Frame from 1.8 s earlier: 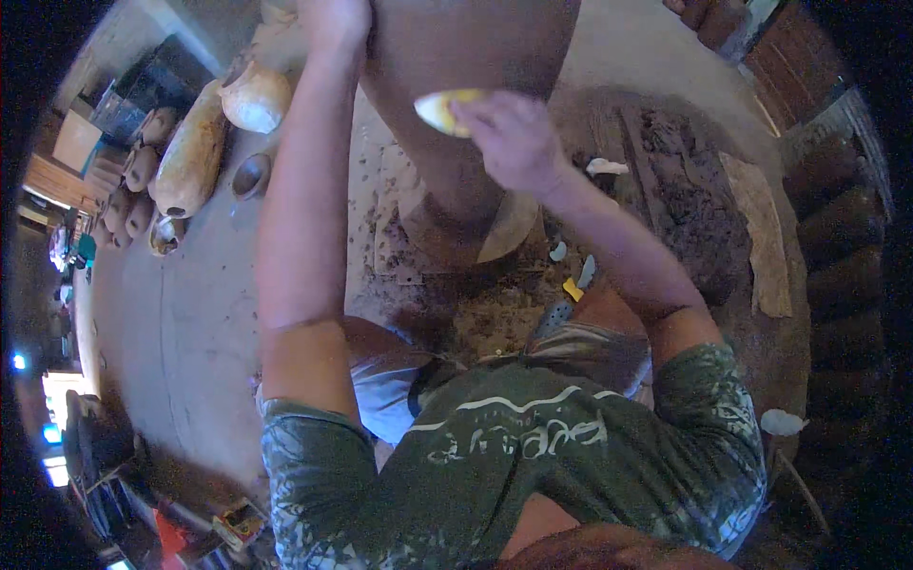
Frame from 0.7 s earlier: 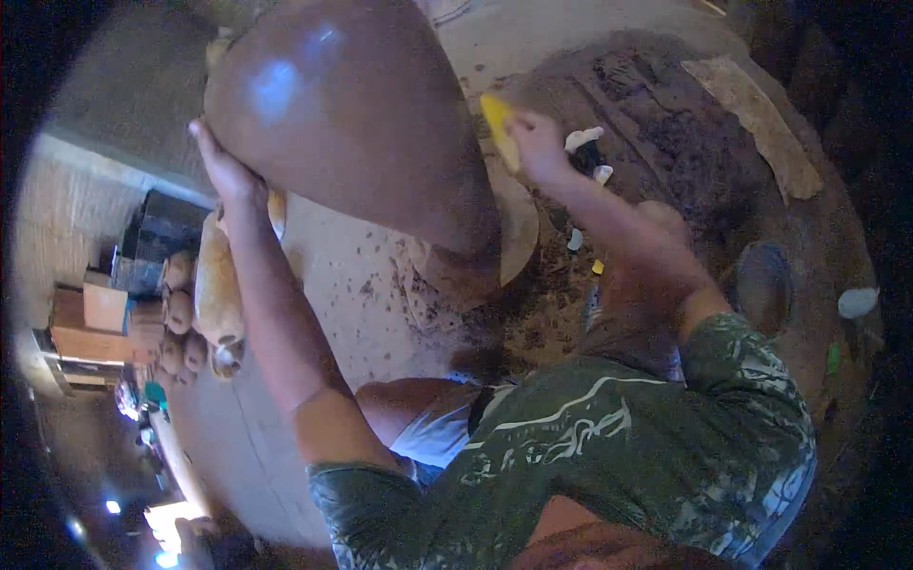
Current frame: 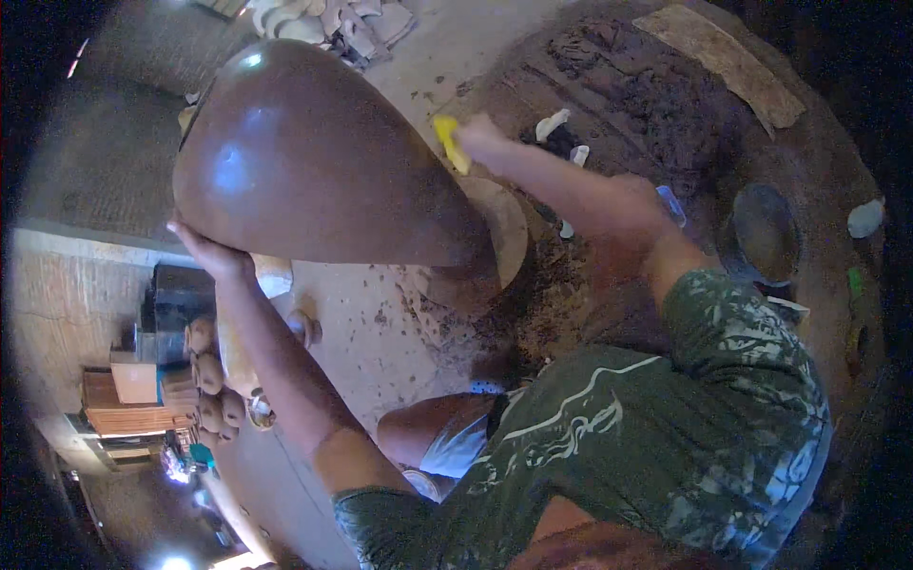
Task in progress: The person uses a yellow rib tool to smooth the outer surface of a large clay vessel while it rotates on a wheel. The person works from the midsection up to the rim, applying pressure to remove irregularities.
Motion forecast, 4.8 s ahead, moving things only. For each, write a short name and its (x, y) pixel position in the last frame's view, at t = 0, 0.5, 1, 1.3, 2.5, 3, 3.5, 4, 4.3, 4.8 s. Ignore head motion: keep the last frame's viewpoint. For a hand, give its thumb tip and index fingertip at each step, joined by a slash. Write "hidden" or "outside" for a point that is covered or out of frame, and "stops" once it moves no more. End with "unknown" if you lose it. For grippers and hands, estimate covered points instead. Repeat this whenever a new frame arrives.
yellow rib tool: (452, 144) (363, 63) (301, 83) (445, 162) (321, 53) (260, 21) (230, 48) (252, 84) (263, 37) (258, 28)
left hand: (167, 228)/(187, 191) (165, 244)/(182, 204) (167, 236)/(189, 200) (177, 222)/(199, 185) (178, 231)/(197, 189) (206, 233)/(212, 204) (223, 237)/(216, 231) (249, 235)/(231, 235) (269, 228)/(244, 229) (297, 219)/(253, 231)
right hand: (446, 127)/(444, 131) (371, 77)/(368, 73) (324, 77)/(329, 70) (440, 144)/(433, 146) (335, 66)/(323, 53) (278, 21)/(267, 14) (245, 55)/(238, 45) (262, 64)/(252, 51) (272, 41)/(272, 28) (263, 31)/(266, 23)

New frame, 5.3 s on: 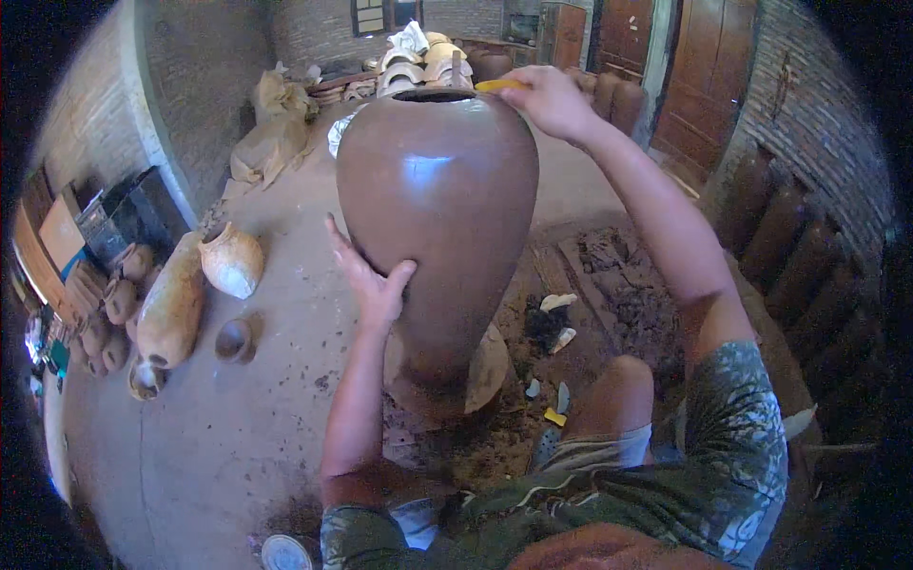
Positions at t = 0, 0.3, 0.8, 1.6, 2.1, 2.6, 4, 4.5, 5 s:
yellow rib tool: (499, 85) (481, 147) (486, 127) (505, 84) (509, 124) (541, 101) (498, 99) (507, 97) (522, 100)
left hand: (411, 256)/(325, 224) (426, 263)/(328, 231) (432, 260)/(332, 227) (424, 255)/(322, 216) (422, 255)/(319, 214) (426, 252)/(327, 216) (425, 254)/(329, 217) (421, 250)/(324, 210) (429, 250)/(324, 215)
right hand: (502, 90)/(502, 86) (500, 148)/(491, 130) (504, 135)/(496, 119) (513, 98)/(510, 85) (530, 137)/(518, 122) (540, 111)/(531, 99) (500, 109)/(498, 97) (507, 97)/(505, 92) (524, 111)/(521, 100)

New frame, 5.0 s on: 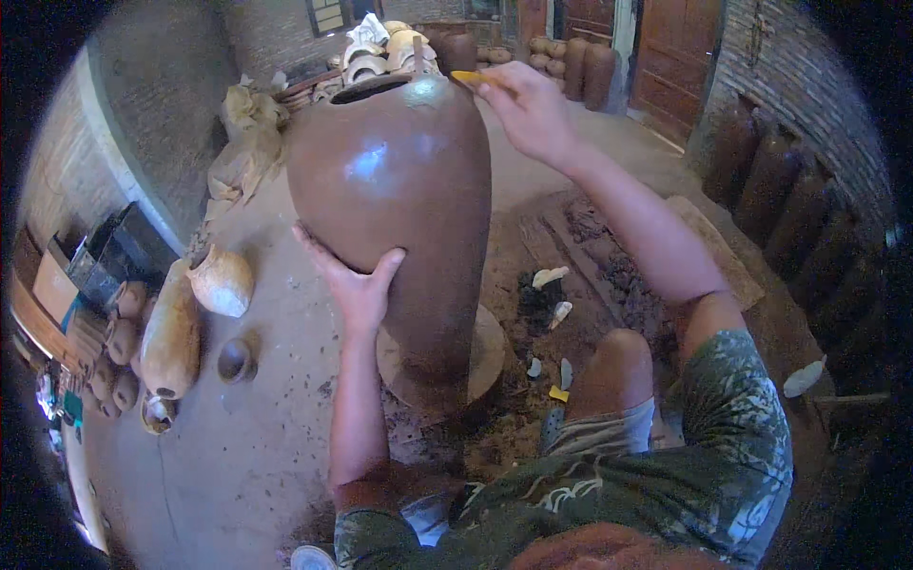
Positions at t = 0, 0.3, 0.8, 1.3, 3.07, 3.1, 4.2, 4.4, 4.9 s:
yellow rib tool: (474, 80) (448, 114) (449, 94) (498, 116) (506, 106) (509, 106) (463, 74) (475, 74) (452, 65)
large brown clay vessel: (399, 211) (388, 211) (390, 213) (395, 214) (429, 201) (432, 202) (442, 200) (453, 200) (449, 199)
left hand: (400, 250)/(292, 231) (395, 250)/(290, 231) (405, 248)/(297, 235) (285, 207)/(248, 197) (445, 381)/(439, 393) (447, 382)/(441, 394) (447, 382)/(443, 393) (439, 382)/(436, 393) (450, 385)/(446, 395)
right hand: (477, 91)/(473, 80) (467, 133)/(458, 115) (455, 108)/(451, 95) (497, 107)/(487, 99) (507, 100)/(500, 89) (507, 98)/(501, 87) (464, 72)/(463, 65) (477, 72)/(474, 66) (459, 64)/(457, 58)

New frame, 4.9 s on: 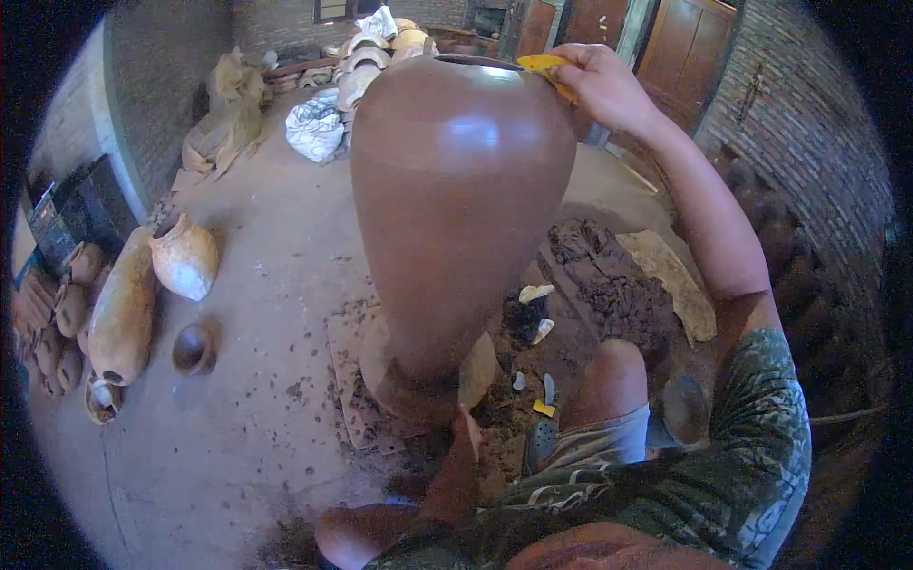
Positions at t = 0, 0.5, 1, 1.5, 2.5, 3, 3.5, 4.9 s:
yellow rib tool: (546, 70) (522, 65) (536, 66) (518, 59) (544, 71) (538, 67) (536, 76) (531, 98)
round pottery wheel: (428, 373) (429, 370) (426, 372) (425, 369) (428, 370) (428, 370) (434, 371) (459, 359)
left hand: (437, 394)/(429, 405) (429, 392)/(421, 403) (434, 393)/(427, 404) (426, 389)/(420, 400) (424, 386)/(419, 397) (414, 386)/(410, 398) (388, 372)/(384, 381) (351, 40)/(329, 38)
right hand: (558, 71)/(550, 65) (535, 61)/(525, 52) (547, 62)/(539, 59) (538, 64)/(531, 55) (560, 76)/(551, 67) (552, 74)/(545, 63) (549, 79)/(536, 66) (538, 108)/(532, 93)

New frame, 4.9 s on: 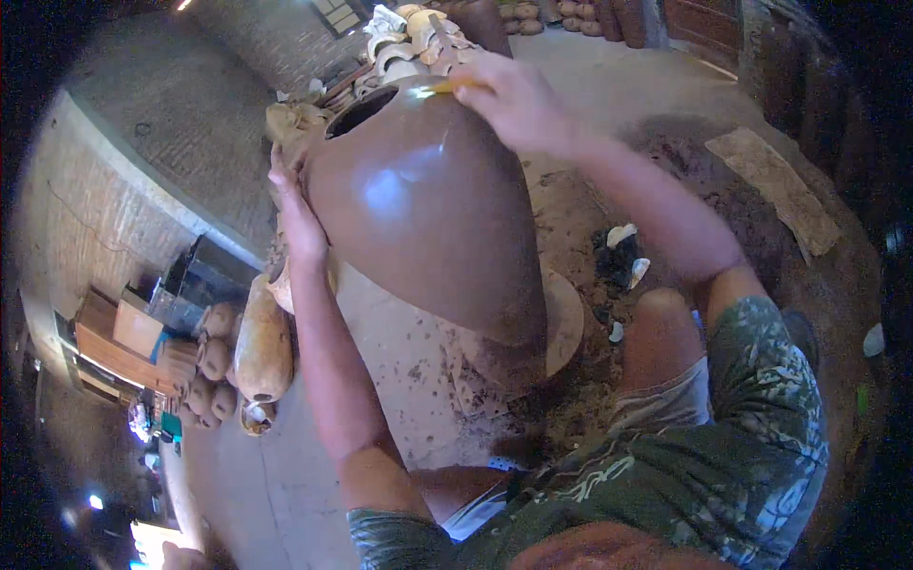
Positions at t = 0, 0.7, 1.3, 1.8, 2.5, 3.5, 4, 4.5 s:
yellow rib tool: (454, 87) (421, 127) (419, 121) (484, 69) (463, 79) (465, 77) (453, 213) (458, 238)
left hand: (270, 168)/(279, 143) (285, 167)/(285, 149) (285, 145)/(303, 127) (281, 135)/(299, 129) (285, 143)/(302, 131) (291, 131)/(301, 126) (295, 141)/(317, 135) (313, 138)/(309, 139)
right hand: (463, 94)/(456, 79) (448, 135)/(437, 122) (449, 123)/(434, 111) (499, 82)/(490, 70) (478, 88)/(471, 74) (489, 98)/(478, 81) (484, 188)/(463, 178) (493, 213)/(471, 213)

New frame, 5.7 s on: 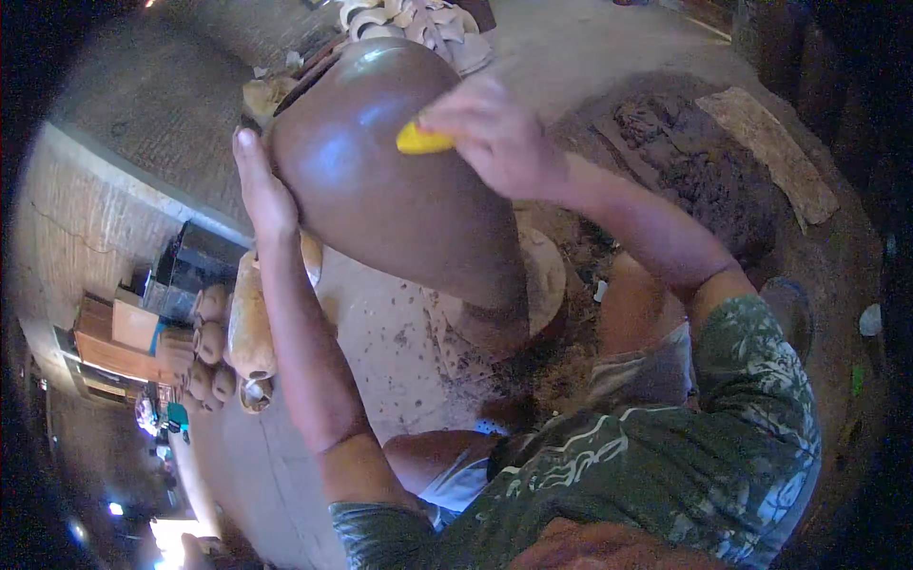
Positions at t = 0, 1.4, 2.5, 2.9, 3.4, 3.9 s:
yellow rib tool: (425, 138) (385, 150) (446, 253) (376, 147) (450, 283) (493, 281)
large brown clay vessel: (399, 178) (392, 179) (401, 197) (401, 203) (413, 195) (422, 191)
left hand: (238, 137)/(272, 120) (236, 136)/(248, 122) (243, 112)/(282, 92) (230, 122)/(273, 100) (253, 109)/(275, 98) (263, 105)/(257, 109)
right hand: (448, 137)/(428, 130) (420, 148)/(403, 130) (477, 254)/(454, 245) (426, 173)/(398, 160) (485, 282)/(454, 268) (510, 286)/(490, 275)

